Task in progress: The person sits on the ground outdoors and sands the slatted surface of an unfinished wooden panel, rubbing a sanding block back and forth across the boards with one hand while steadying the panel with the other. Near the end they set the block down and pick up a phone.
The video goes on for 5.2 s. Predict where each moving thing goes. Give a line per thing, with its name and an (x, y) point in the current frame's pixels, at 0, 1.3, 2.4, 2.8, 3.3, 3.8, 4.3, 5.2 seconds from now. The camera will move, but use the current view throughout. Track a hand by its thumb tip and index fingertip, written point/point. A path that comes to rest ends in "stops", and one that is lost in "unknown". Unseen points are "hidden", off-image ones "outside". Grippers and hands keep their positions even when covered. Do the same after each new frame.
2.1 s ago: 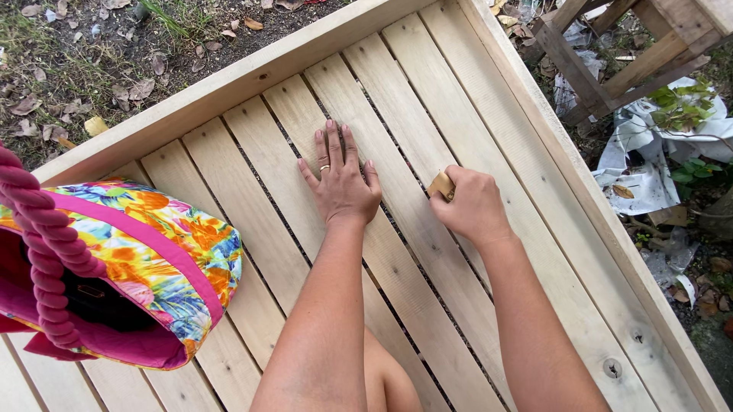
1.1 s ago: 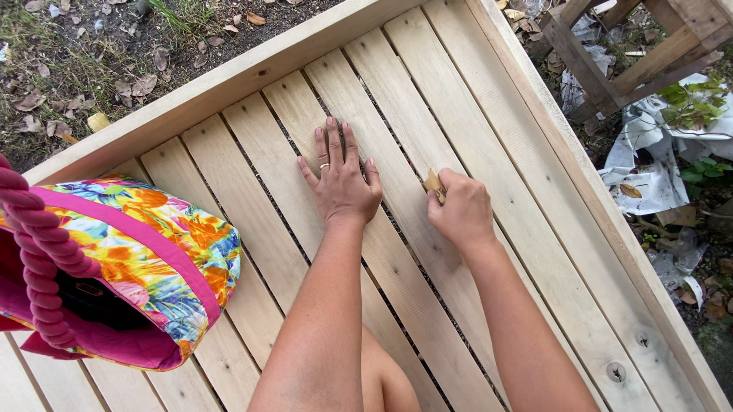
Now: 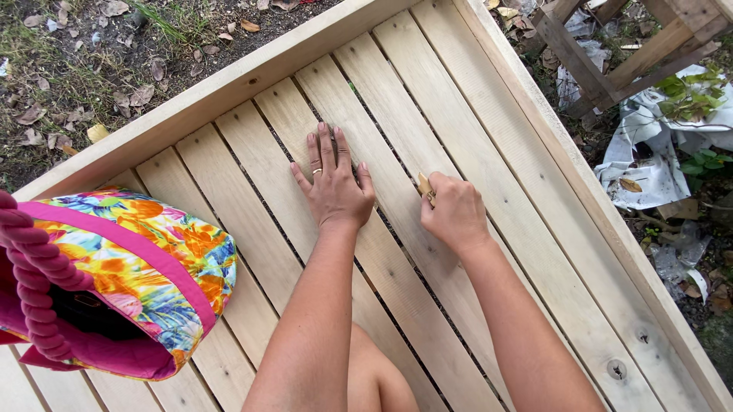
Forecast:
tan folded sandpaper pad: (429, 191) (490, 207) (495, 208) (496, 211) (492, 198) stops
right hand: (427, 195)/(433, 191) (447, 204)/(499, 172) (442, 204)/(453, 168) (444, 200)/(463, 167) stops

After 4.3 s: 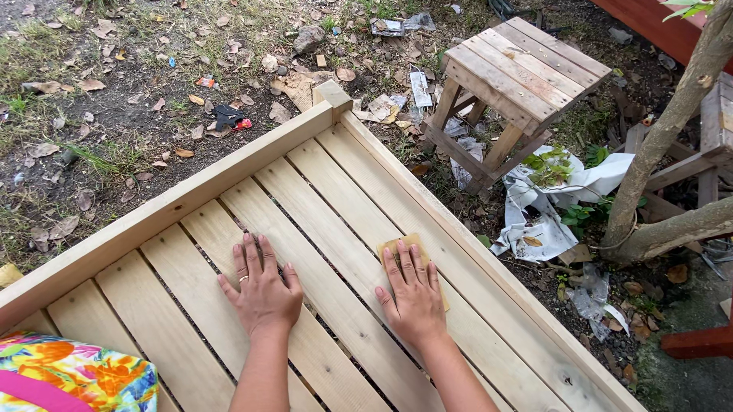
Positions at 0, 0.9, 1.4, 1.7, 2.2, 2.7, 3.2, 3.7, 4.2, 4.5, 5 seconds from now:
tan folded sandpaper pad: (413, 276) (412, 277) (440, 346) (363, 259) (392, 293) (389, 299) (357, 247) (364, 257) (424, 335) (374, 255) (402, 330)
right hand: (378, 288)/(389, 249) (376, 287)/(387, 249) (414, 359)/(419, 320) (327, 280)/(352, 235) (363, 317)/(379, 271) (355, 316)/(379, 273) (321, 262)/(344, 219) (330, 271)/(351, 229) (388, 351)/(414, 307) (338, 269)/(362, 228) (368, 352)/(390, 303)

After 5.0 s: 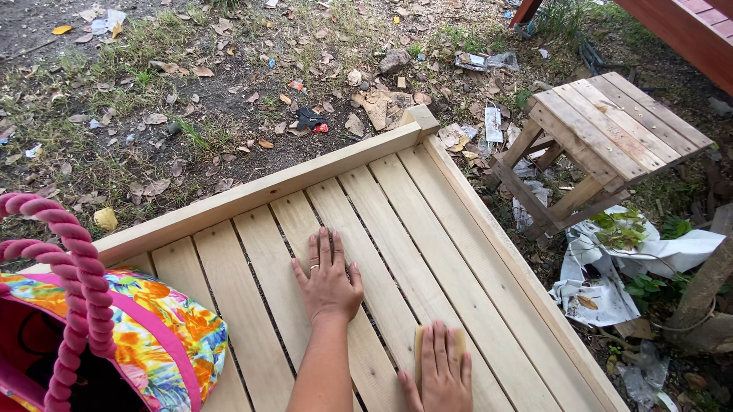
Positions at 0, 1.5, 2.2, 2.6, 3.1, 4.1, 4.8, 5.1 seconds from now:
tan folded sandpaper pad: (441, 356) (444, 331) (369, 196) (443, 362) (364, 205) (372, 218) (379, 250) (381, 261)
left hand: (352, 265)/(332, 232) (364, 264)/(343, 231) (309, 248)/(286, 212) (310, 245)/(289, 212) stops
right hand: (402, 368)/(434, 327) (405, 341)/(421, 304) (334, 199)/(365, 168) (408, 390)/(430, 336) (330, 218)/(353, 183) (343, 229)/(363, 195) (357, 260)/(374, 226) (356, 275)/(376, 237)

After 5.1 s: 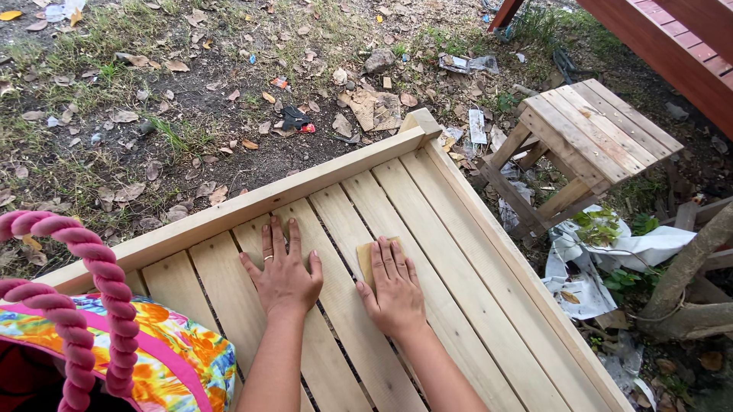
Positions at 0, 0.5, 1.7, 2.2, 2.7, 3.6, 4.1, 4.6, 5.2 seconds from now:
tan folded sandpaper pad: (385, 268) (363, 218) (389, 301) (374, 270) (374, 271) (373, 270) (373, 270) (365, 243) (430, 354)
right hand: (360, 283)/(379, 243) (338, 230)/(358, 194) (361, 318)/(384, 276) (345, 285)/(368, 244) (346, 285)/(368, 245) (345, 285)/(366, 244) (344, 285)/(366, 244) (334, 257)/(362, 218) (405, 373)/(424, 326)

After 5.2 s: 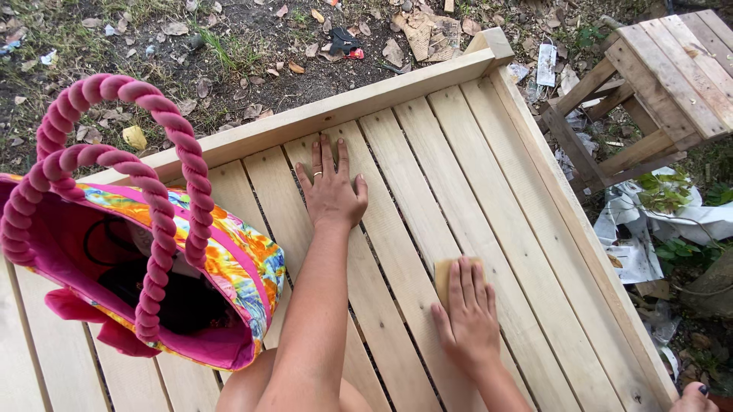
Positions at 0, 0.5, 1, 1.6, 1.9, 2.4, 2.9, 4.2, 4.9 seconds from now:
tan folded sandpaper pad: (462, 288) (402, 154) (483, 310) (406, 179) (510, 342) (433, 190) (475, 301) (454, 261) (463, 268)
left hand: (358, 177)/(339, 139) (355, 181)/(335, 141) (357, 177)/(336, 139) (354, 181)/(334, 141) (380, 194)/(367, 158) (395, 222)/(386, 181) (398, 218)/(387, 180) (393, 221)/(383, 180) (395, 215)/(387, 174)
right hand: (434, 302)/(459, 262) (375, 163)/(394, 128) (455, 323)/(476, 281) (377, 195)/(396, 152) (480, 355)/(504, 314) (408, 196)/(429, 163) (449, 317)/(471, 276) (418, 284)/(448, 238) (437, 281)/(460, 244)

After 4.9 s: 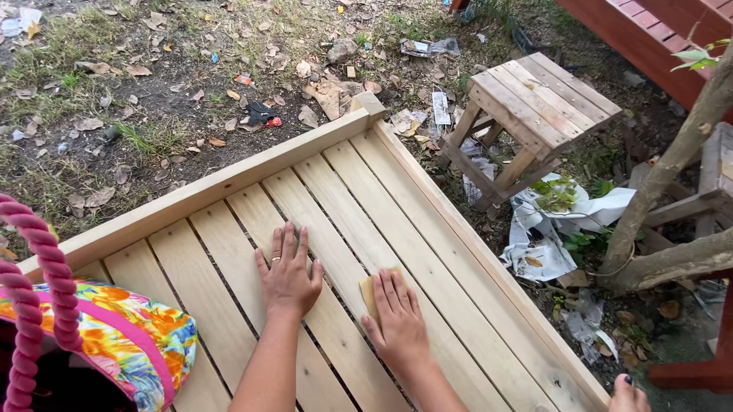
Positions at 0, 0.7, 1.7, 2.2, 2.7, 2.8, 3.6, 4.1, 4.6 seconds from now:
tan folded sandpaper pad: (387, 298) (432, 331) (441, 344) (375, 198) (455, 341) (435, 296) (440, 348) (388, 230) (420, 345)
left hand: (317, 262)/(302, 226) (317, 263)/(302, 226) (315, 264)/(300, 228) (312, 266)/(298, 228) (313, 264)/(298, 229) (312, 266)/(298, 231) (313, 263)/(299, 227) (314, 264)/(300, 228) (350, 280)/(342, 252)
right hand: (366, 316)/(380, 276) (394, 333)/(417, 295) (398, 357)/(421, 311) (339, 209)/(357, 174) (409, 355)/(438, 309) (394, 312)/(419, 269) (395, 365)/(419, 317) (352, 240)/(371, 204) (391, 348)/(401, 319)

